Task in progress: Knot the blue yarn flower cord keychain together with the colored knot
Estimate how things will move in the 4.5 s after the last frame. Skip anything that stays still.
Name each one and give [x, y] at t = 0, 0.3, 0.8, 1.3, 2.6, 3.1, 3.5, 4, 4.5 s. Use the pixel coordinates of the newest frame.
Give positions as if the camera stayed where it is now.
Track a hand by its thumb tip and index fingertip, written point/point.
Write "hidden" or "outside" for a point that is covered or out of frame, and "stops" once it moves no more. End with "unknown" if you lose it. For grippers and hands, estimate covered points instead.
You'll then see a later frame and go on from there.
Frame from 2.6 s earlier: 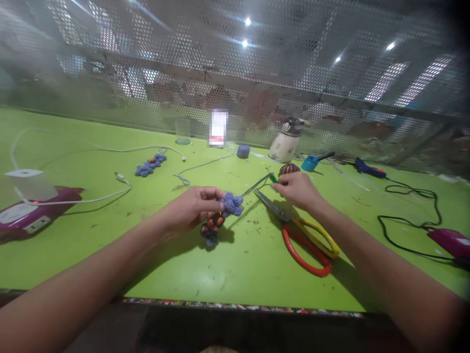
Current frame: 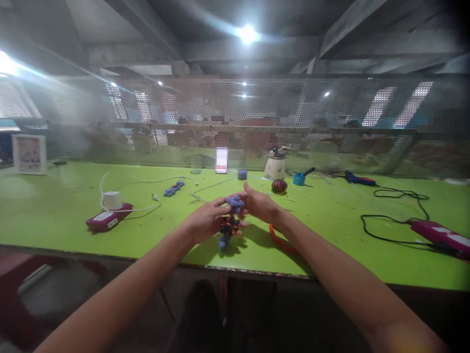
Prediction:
blue yarn flower keychain with multicolored knot: [231, 224] [232, 227] [238, 226] [239, 224] [223, 204] [220, 208] [219, 207] [221, 213] [222, 215]
left hand: [234, 208]/[242, 201] [238, 211]/[245, 205] [243, 216]/[248, 210] [243, 203]/[249, 209] [219, 185]/[223, 186] [218, 186]/[218, 188] [215, 188]/[216, 189] [223, 194]/[223, 196] [223, 195]/[225, 198]
right hand: [242, 184]/[234, 202] [241, 198]/[249, 206] [241, 194]/[240, 192] [243, 190]/[242, 187] [220, 214]/[218, 204] [217, 226]/[216, 228] [215, 229]/[218, 231] [219, 225]/[219, 222] [222, 221]/[228, 222]

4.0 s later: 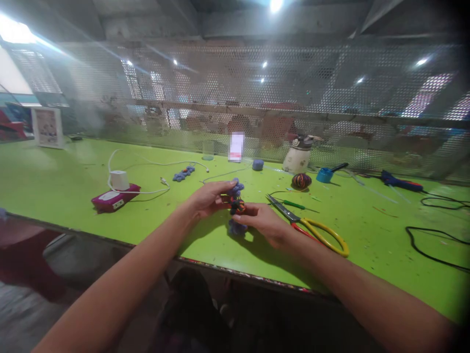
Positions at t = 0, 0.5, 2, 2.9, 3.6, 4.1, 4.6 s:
left hand: [239, 184]/[239, 186] [240, 185]/[241, 189] [240, 195]/[239, 190] [238, 190]/[233, 188] [239, 192]/[234, 189] [240, 197]/[239, 190] [237, 200]/[237, 187]
right hand: [232, 220]/[232, 216] [236, 216]/[242, 216] [236, 210]/[237, 198] [233, 216]/[235, 213] [237, 217]/[235, 217] [235, 219]/[233, 216] [241, 218]/[238, 215]

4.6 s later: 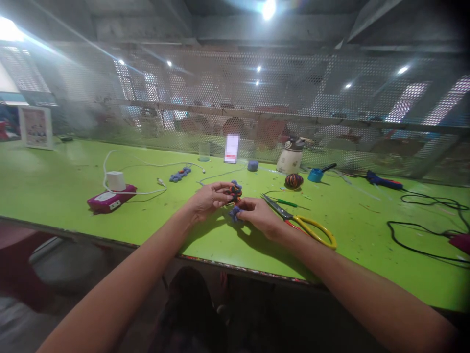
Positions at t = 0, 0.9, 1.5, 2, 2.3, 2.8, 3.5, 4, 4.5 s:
blue yarn flower keychain with multicolored knot: [235, 198] [234, 198] [237, 197] [229, 202] [226, 206] [212, 216] [218, 216] [219, 218] [218, 220]
left hand: [233, 199]/[234, 187] [231, 204]/[236, 186] [237, 203]/[240, 186] [229, 209]/[231, 191] [222, 214]/[229, 191] [208, 222]/[218, 199] [210, 221]/[215, 212] [219, 216]/[222, 214] [219, 215]/[223, 216]
right hand: [237, 216]/[234, 214] [237, 205]/[235, 204] [243, 175]/[236, 189] [229, 177]/[232, 168] [226, 181]/[229, 176] [218, 189]/[223, 202] [218, 199]/[229, 201] [224, 201]/[221, 203] [225, 203]/[221, 203]

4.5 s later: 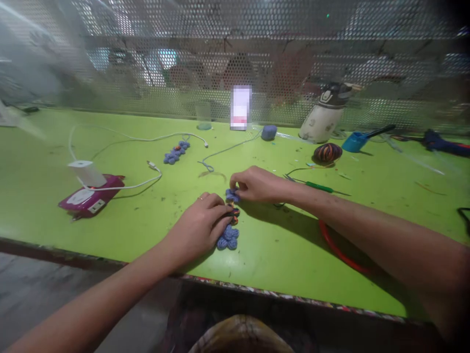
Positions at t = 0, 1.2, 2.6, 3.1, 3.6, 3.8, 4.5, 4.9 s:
blue yarn flower keychain with multicolored knot: [231, 218] [229, 220] [231, 220] [233, 224] [233, 226] [232, 228] [228, 225] [228, 226]
left hand: [232, 217]/[237, 213] [235, 202]/[237, 190] [234, 206]/[237, 198] [231, 205]/[243, 206] [239, 214]/[243, 205] [247, 211]/[244, 204] [248, 206]/[239, 199] [249, 208]/[239, 200]
right hand: [238, 192]/[232, 192] [248, 184]/[244, 185] [249, 173]/[241, 173] [247, 209]/[245, 210] [248, 207]/[249, 210] [248, 208]/[248, 212] [303, 161]/[301, 165] [333, 220]/[335, 219]

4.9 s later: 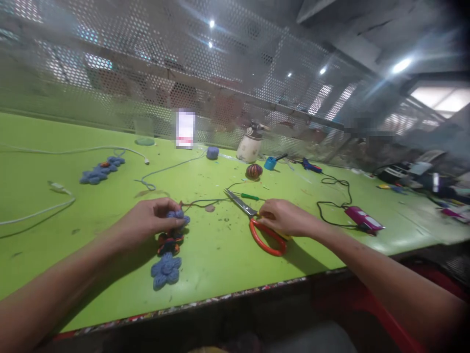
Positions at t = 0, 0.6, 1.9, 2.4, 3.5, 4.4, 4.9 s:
green-handled crochet hook: [250, 196] [249, 197] [208, 229] [208, 229] [226, 209] [204, 231] [203, 232]
left hand: [191, 223]/[182, 217] [189, 221]/[180, 213] [180, 222]/[185, 214] [179, 223]/[183, 218] [180, 221]/[178, 218] [174, 224]/[178, 222] [176, 224]/[178, 224]
right hand: [258, 221]/[260, 221] [258, 201]/[252, 196] [213, 234]/[202, 224] [214, 235]/[201, 225] [232, 209]/[223, 207] [206, 240]/[206, 246] [206, 242]/[204, 246]

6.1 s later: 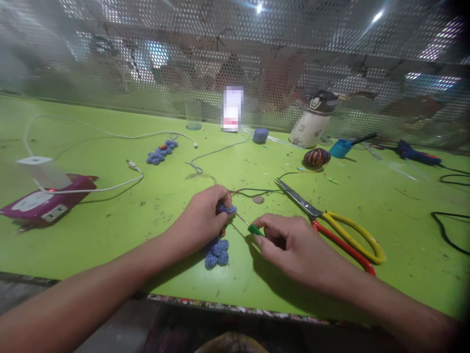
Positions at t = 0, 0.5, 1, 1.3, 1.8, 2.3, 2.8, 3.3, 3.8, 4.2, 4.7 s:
blue yarn flower keychain with multicolored knot: [221, 237] [221, 240] [222, 236] [224, 237] [219, 237] [219, 240] [219, 233] [214, 235] [213, 231] [210, 219] [213, 221]
green-handled crochet hook: [257, 232] [256, 233] [251, 227] [249, 228] [242, 237] [231, 242] [231, 233] [228, 235] [229, 234] [220, 214] [249, 213]
left hand: [226, 212]/[228, 212] [226, 214]/[229, 214] [230, 214]/[232, 212] [243, 215]/[237, 208] [245, 208]/[240, 210] [244, 208]/[243, 212] [241, 201]/[237, 205] [240, 205]/[236, 207] [240, 203]/[237, 205] [230, 187]/[227, 189] [235, 192]/[231, 194]
right hand: [260, 239]/[265, 251] [257, 239]/[251, 238] [250, 234]/[247, 234] [244, 234]/[253, 238] [233, 232]/[244, 234] [241, 176]/[235, 167] [275, 170]/[255, 158] [259, 202]/[255, 207] [253, 200]/[243, 205] [221, 219]/[227, 215] [241, 205]/[239, 208]

